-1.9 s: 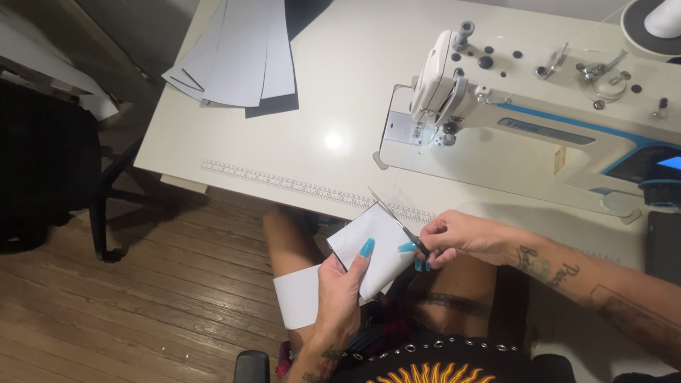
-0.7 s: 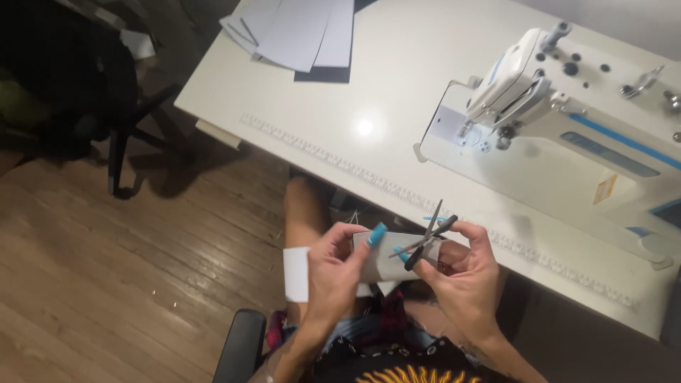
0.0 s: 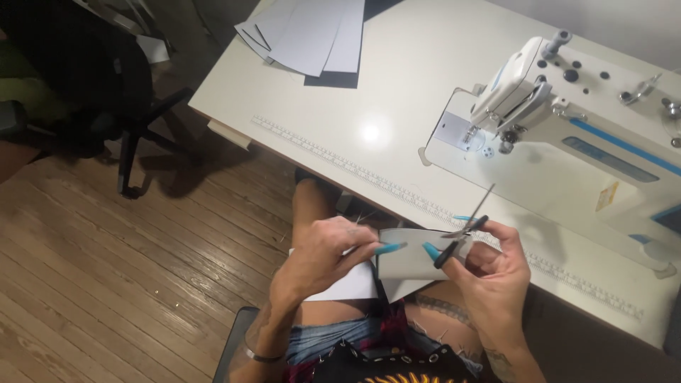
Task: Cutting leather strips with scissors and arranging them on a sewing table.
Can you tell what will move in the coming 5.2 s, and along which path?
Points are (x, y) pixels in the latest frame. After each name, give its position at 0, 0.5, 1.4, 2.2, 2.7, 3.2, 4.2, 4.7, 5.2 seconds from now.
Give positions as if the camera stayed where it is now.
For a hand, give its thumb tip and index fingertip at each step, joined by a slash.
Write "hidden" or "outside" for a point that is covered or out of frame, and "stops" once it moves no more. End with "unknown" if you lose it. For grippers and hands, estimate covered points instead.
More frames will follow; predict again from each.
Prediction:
black-handled scissors: (465, 231) (469, 210) (411, 173) (374, 220) outside outside outside stops
black and white sewn leather strip: (402, 261) (394, 248) (432, 219) (432, 219) (385, 263) (405, 271) (482, 302) (466, 296) (432, 266)
left hand: (382, 253)/(385, 230) (402, 177)/(408, 179) (419, 142)/(411, 150) (378, 238)/(366, 218) (350, 233)/(349, 229) unknown
right hand: (436, 256)/(470, 227) (449, 237)/(483, 217) (433, 180)/(399, 184) (397, 244)/(390, 240) outside outside (574, 356)/(574, 347) (530, 339)/(533, 334) (523, 277)/(492, 297)

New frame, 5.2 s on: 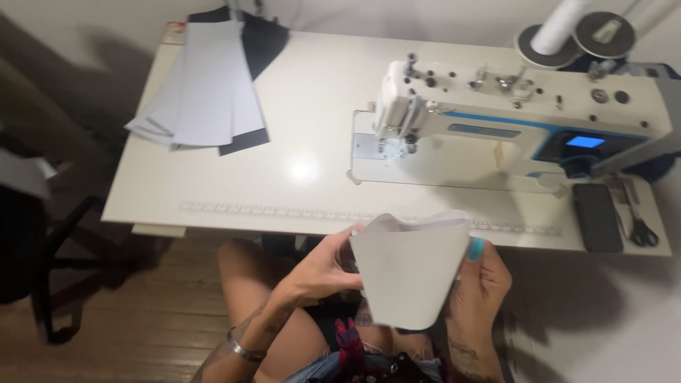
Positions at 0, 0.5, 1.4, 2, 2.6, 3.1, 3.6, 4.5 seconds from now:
black and white sewn leather strip: (410, 271) (446, 320) (338, 181) (309, 174) (307, 172) (308, 171) (308, 156) (318, 151)
left hand: (376, 283)/(377, 244) (310, 320)/(319, 309) (304, 186)/(316, 163) (372, 206)/(383, 179) (372, 207)/(390, 186) (369, 195)/(388, 176) (377, 183)/(391, 169) (393, 186)/(395, 164)
right hand: (478, 246)/(464, 273) (668, 280)/(664, 254) (502, 220)/(513, 220) (448, 196)/(455, 172) (392, 221)/(388, 198) (396, 230)/(394, 201) (393, 228)/(393, 199) (397, 229)/(399, 205)

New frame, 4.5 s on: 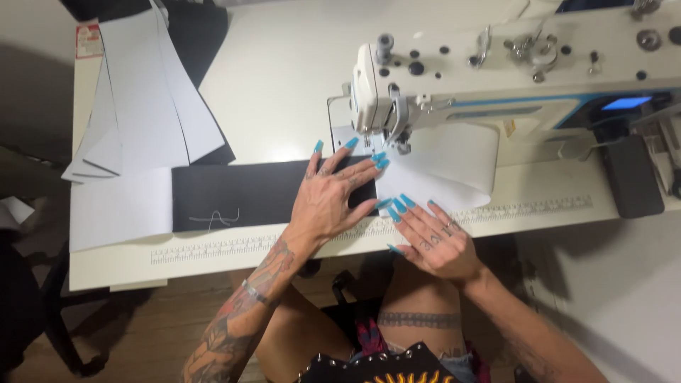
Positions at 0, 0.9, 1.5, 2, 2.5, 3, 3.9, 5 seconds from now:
black and white sewn leather strip: (279, 193) (269, 208) (268, 210) (265, 207) (267, 207) (268, 203) (268, 203) (269, 211)
left hand: (383, 201)/(380, 170) (367, 215)/(355, 167) (364, 218)/(353, 170) (359, 221)/(351, 171) (356, 223)/(373, 194) (352, 221)/(380, 204) (353, 224)/(382, 206) (363, 259)/(386, 234)
right hand: (395, 251)/(393, 222) (375, 206)/(364, 180) (374, 213)/(368, 178) (384, 213)/(374, 175) (392, 210)/(374, 169) (388, 211)/(374, 170) (381, 205)/(368, 171) (369, 195)/(368, 175)

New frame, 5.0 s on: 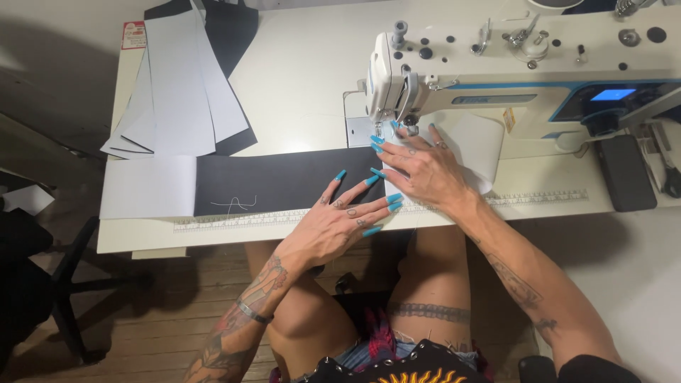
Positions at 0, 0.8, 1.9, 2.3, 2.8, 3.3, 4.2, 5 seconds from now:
black and white sewn leather strip: (287, 181) (286, 179) (280, 166) (284, 157) (285, 149) (286, 148) (286, 147) (284, 154)
left hand: (372, 228)/(394, 206) (371, 228)/(392, 204) (345, 189)/(364, 164) (349, 178)/(368, 159) (351, 172)/(369, 153) (350, 168)/(369, 150) (349, 169)/(368, 151) (351, 177)/(367, 158)
right hand: (379, 173)/(378, 155) (392, 181)/(382, 169) (403, 205)/(387, 176) (392, 201)/(381, 167) (396, 192)/(385, 161) (397, 189)/(385, 158) (397, 190)/(385, 159) (414, 188)/(407, 158)

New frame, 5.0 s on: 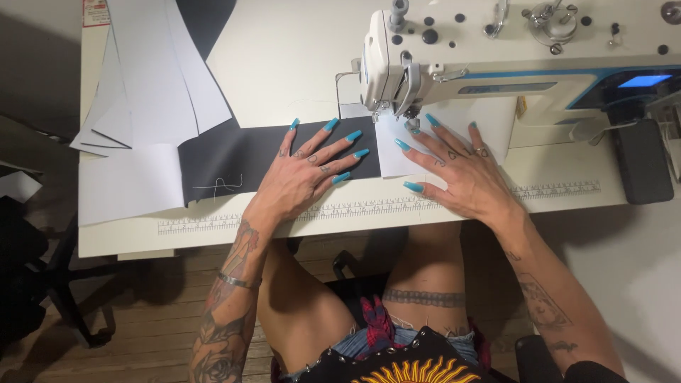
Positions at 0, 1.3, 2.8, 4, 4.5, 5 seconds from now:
black and white sewn leather strip: (271, 155) (284, 167) (281, 166) (283, 162) (281, 154) (280, 140)
left hand: (345, 180)/(362, 159) (372, 211)/(389, 176) (372, 213)/(385, 179) (370, 209)/(385, 176) (357, 179)/(362, 142) (340, 162)/(361, 139)
right hand: (413, 190)/(406, 156) (573, 156)/(582, 145) (576, 158)/(587, 151) (573, 159)/(591, 148) stops

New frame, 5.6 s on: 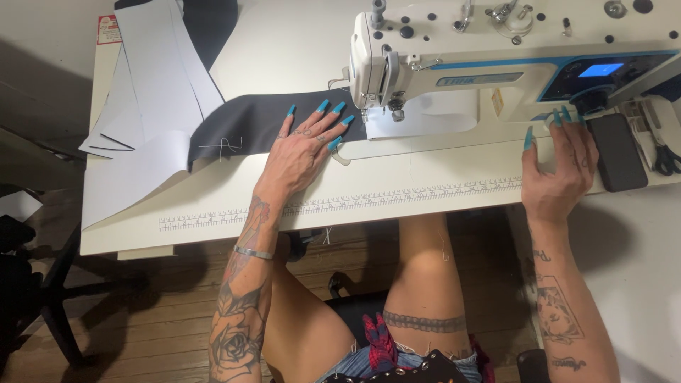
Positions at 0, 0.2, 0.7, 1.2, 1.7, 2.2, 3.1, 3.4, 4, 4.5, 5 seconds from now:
black and white sewn leather strip: (272, 121) (271, 119) (270, 113) (269, 102) (268, 100) (270, 106) (269, 102) (261, 97) (288, 104) (296, 145) (343, 187)
left hand: (327, 142)/(345, 123) (326, 140)/(345, 119) (325, 133)/(344, 112) (324, 123)/(342, 106) (324, 123)/(343, 102) (322, 128)/(343, 108) (329, 123)/(344, 98) (326, 116)/(334, 85) (343, 80)/(333, 54) (319, 100)/(312, 110) (349, 160)/(340, 173)
right hand: (540, 141)/(553, 124) (538, 141)/(553, 124) (538, 142)/(553, 125) (536, 141)/(552, 125) (530, 148)/(533, 138) (530, 147)/(534, 137) (538, 137)/(554, 123) (534, 137)/(549, 121) (536, 142)/(548, 131) (535, 143)/(546, 139) (519, 150)/(533, 140)

